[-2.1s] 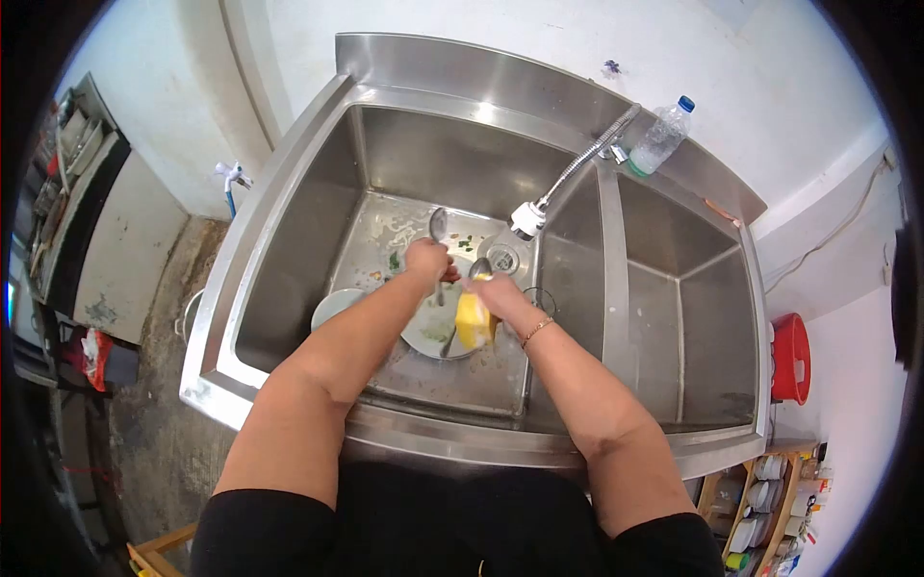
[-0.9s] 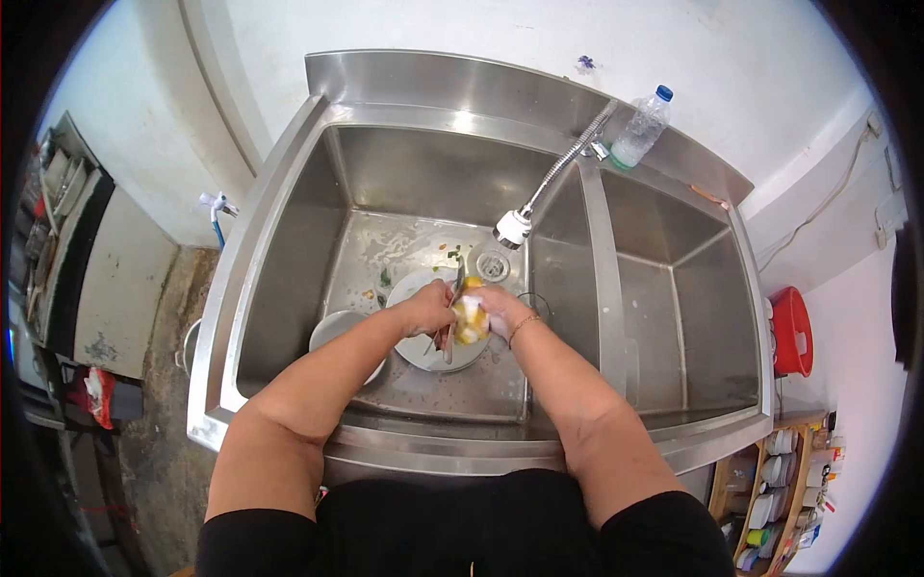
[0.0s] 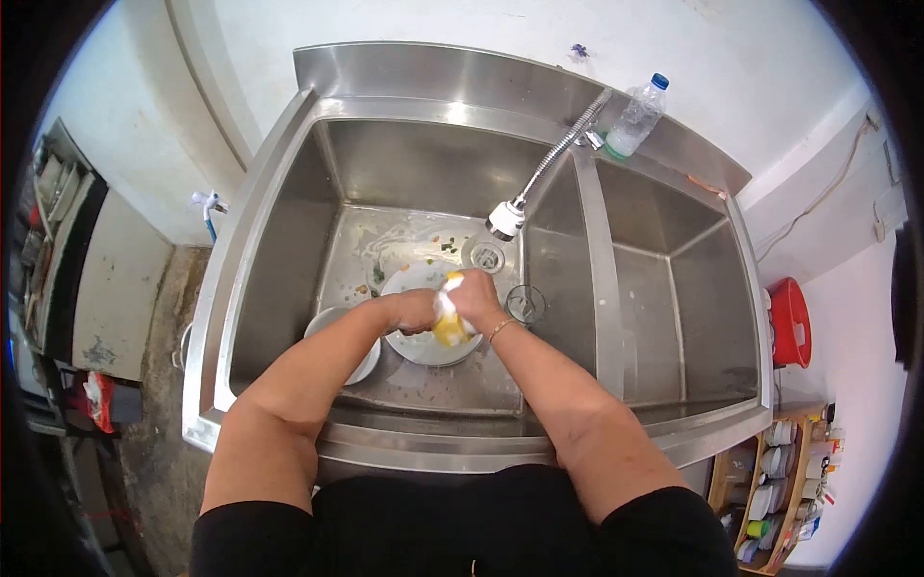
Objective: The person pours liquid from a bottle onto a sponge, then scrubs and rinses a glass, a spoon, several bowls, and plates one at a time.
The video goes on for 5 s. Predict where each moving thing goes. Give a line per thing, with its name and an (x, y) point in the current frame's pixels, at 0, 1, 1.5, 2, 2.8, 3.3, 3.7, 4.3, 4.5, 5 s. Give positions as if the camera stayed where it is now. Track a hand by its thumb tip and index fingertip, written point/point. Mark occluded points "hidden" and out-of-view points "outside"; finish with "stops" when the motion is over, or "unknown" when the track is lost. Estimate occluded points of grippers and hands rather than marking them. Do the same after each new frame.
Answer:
yellow sponge: (450, 310) (450, 310) (478, 289) (432, 313) (472, 352) (469, 352) (466, 349) (449, 318) (425, 304) (432, 284)
bunch of metal spoons: (436, 309) (429, 306) (441, 292) (415, 285) (333, 344) hidden hidden hidden hidden hidden
white shallow bowl: (432, 316) (432, 316) (432, 316) (432, 316) (433, 311) (434, 314) (431, 310) (427, 299) (428, 297) (423, 291)
left hand: (430, 324)/(425, 326) (438, 317)/(439, 321) (444, 302)/(440, 307) (425, 268)/(440, 274) (342, 322)/(344, 330) (343, 350)/(343, 348) (394, 315)/(384, 329) (399, 283)/(397, 279) (399, 278)/(395, 270) (392, 260)/(395, 254)
right hand: (445, 286)/(454, 285) (442, 280)/(452, 284) (483, 255)/(476, 264) (427, 282)/(427, 287) (434, 358)/(438, 358) (431, 364)/(436, 364) (422, 361)/(426, 360) (421, 277)/(441, 281) (425, 275)/(439, 284) (427, 288)/(439, 269)

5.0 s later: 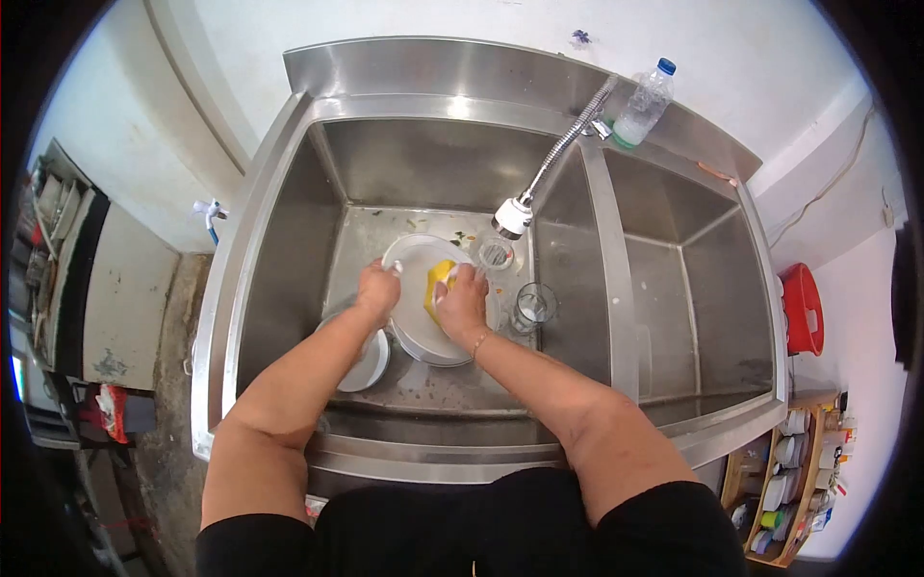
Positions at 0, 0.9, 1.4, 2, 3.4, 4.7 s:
yellow sponge: (439, 286) (420, 254) (422, 253) (438, 294) (462, 261) (458, 266)
white shallow bowl: (430, 294) (428, 306) (431, 300) (427, 291) (401, 298) (413, 282)
left hand: (396, 263)/(399, 257) (398, 257)/(400, 270) (395, 257)/(397, 266) (388, 248)/(389, 254) (346, 238)/(362, 249) (388, 229)/(387, 236)
right hand: (434, 291)/(445, 270) (425, 263)/(427, 240) (428, 259)/(434, 238) (428, 303)/(450, 275) (429, 289)/(423, 276) (454, 261)/(460, 244)

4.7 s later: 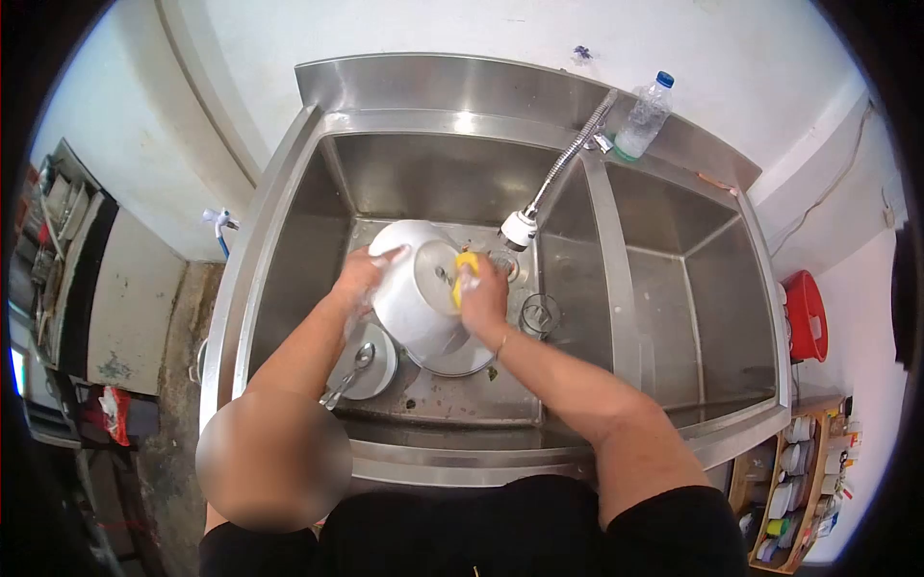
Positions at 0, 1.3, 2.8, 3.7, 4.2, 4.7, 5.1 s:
yellow sponge: (465, 277) hidden (486, 382) (423, 292) (418, 293) stops
white shallow bowl: (422, 291) (385, 267) (383, 263) stops
white shallow bowl: (453, 327) (451, 321) (430, 351) (448, 304) (442, 295) (442, 304) (437, 298)
left hand: (398, 241)/(397, 248) (405, 280)/(403, 274) (383, 304)/(383, 293) (419, 275)/(425, 268) (407, 256)/(409, 253) stops
right hand: (461, 272)/(467, 256) (456, 357)/(457, 350) (462, 364)/(454, 356) (417, 299)/(421, 279) (416, 305)/(437, 277) (408, 295)/(425, 262) (410, 296)/(420, 268)

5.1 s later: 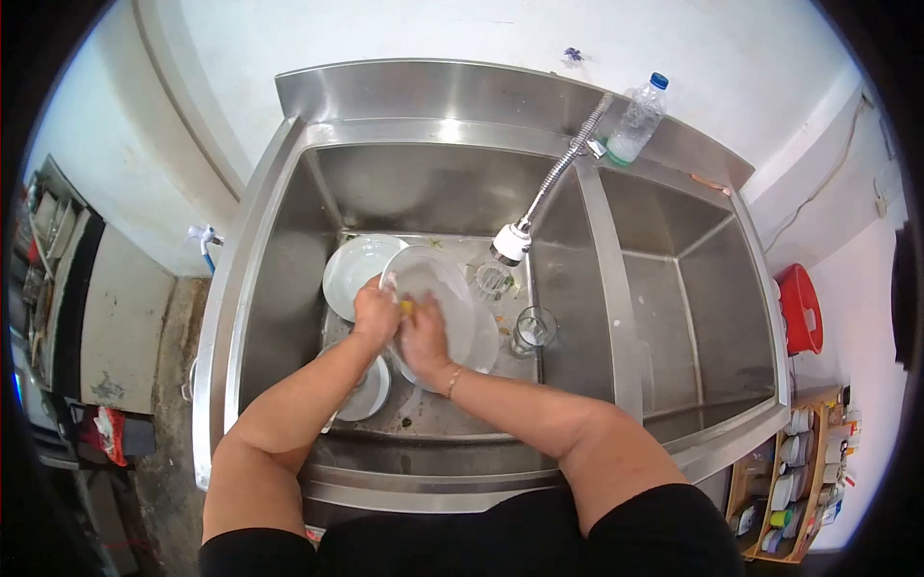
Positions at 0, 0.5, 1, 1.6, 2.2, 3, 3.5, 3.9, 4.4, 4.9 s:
yellow sponge: (407, 307) (395, 290) (409, 277) (431, 304) (427, 285) (397, 335) (403, 357) (486, 359) (399, 298) (427, 310)
white shallow bowl: (429, 316) (435, 328) (443, 343) (439, 358) (440, 344) (406, 303) (409, 326) (416, 340) (420, 312) (410, 307)
left hand: (393, 272)/(397, 274) (402, 308)/(411, 283) (411, 323)/(421, 304) (407, 326)/(419, 304) (411, 324)/(419, 305) (359, 271)/(365, 276) (374, 286)/(379, 292) (374, 279)/(382, 300) (394, 266)/(397, 273) (382, 256)/(386, 264)
right hand: (401, 315)/(410, 285) (400, 280)/(404, 255) (400, 271)/(417, 263) (422, 267)/(433, 278) (412, 259)/(428, 258) (391, 346)/(399, 308) (402, 377)/(396, 335) (440, 333)/(440, 319) (401, 309)/(413, 285) (427, 306)/(432, 291)

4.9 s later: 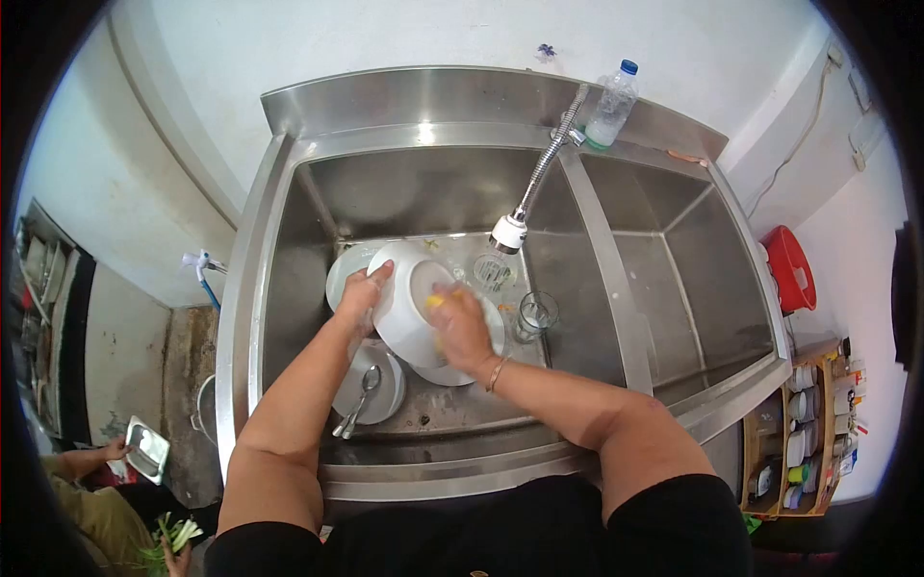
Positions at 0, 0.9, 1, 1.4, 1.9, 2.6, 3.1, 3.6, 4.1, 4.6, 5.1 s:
yellow sponge: (436, 304) (443, 251) (405, 264) (467, 324) (491, 357) (501, 341) (510, 383) (476, 319) (447, 264) (462, 263) (470, 272)
white shallow bowl: (419, 304) (424, 317) (423, 330) (425, 279) (393, 265) (374, 281) stops
white shallow bowl: (452, 333) (452, 333) (452, 333) (452, 333) (450, 334) (453, 322) (449, 357) (440, 325) (451, 285) (444, 278) (437, 274)
left hand: (387, 258)/(390, 266) (416, 276)/(412, 271) (422, 291)/(418, 279) (423, 254)/(417, 245) (410, 286)/(400, 282) (387, 303)/(389, 300) (384, 311)/(387, 303) (402, 278)/(393, 287) (417, 253)/(421, 253) (420, 249)/(423, 251) (412, 242)/(415, 247)
right hand: (436, 300)/(439, 287) (446, 248)/(449, 243) (417, 256)/(420, 245) (459, 288)/(446, 300) (463, 372)/(464, 361) (466, 355)/(470, 347) (485, 369)/(477, 366) (473, 343)/(471, 340) (445, 256)/(460, 245) (458, 273)/(475, 250) (470, 280)/(481, 253)

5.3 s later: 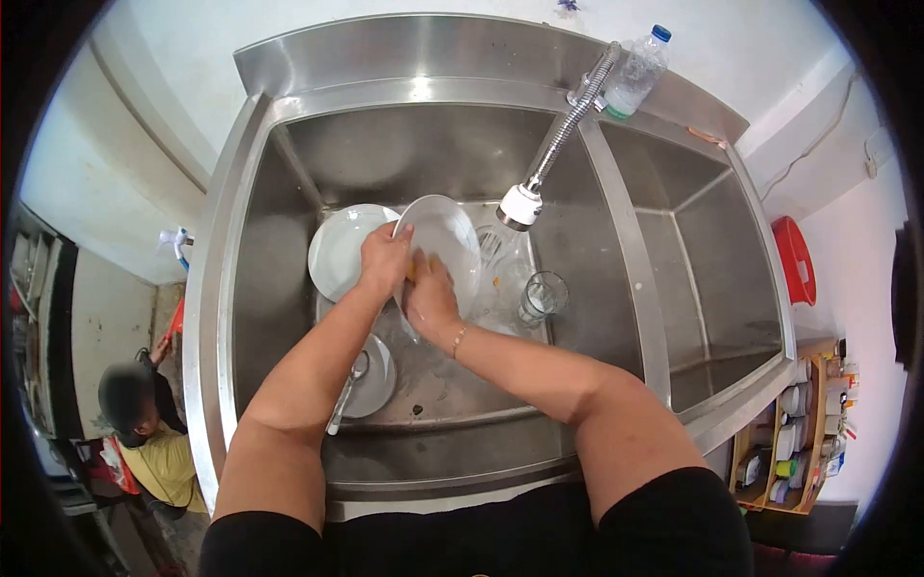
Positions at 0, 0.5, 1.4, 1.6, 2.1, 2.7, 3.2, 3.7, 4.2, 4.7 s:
yellow sponge: (413, 270) (417, 281) (412, 303) (432, 319) (487, 287) (467, 260) (469, 253) (393, 292) (482, 299) (436, 373)
white shallow bowl: (437, 265) (441, 267) (427, 267) (412, 271) (403, 293) (420, 272) (417, 262) (416, 257) (389, 250) (368, 224)
left hand: (405, 220)/(404, 225) (405, 224)/(406, 227) (392, 232)/(394, 215) (370, 237)/(385, 215) (360, 238)/(374, 245) (405, 215)/(403, 225) (399, 203)/(399, 220) (384, 201)/(395, 222) (397, 221)/(399, 203) (374, 235)/(384, 224)
right hand: (411, 281)/(420, 247) (405, 295)/(427, 256) (423, 317)/(410, 296) (446, 322)/(425, 307) (449, 261)/(442, 264) (459, 251)/(471, 225) (463, 243)/(470, 232) (398, 309)/(389, 275) (463, 278)/(469, 288) (424, 374)/(415, 349)

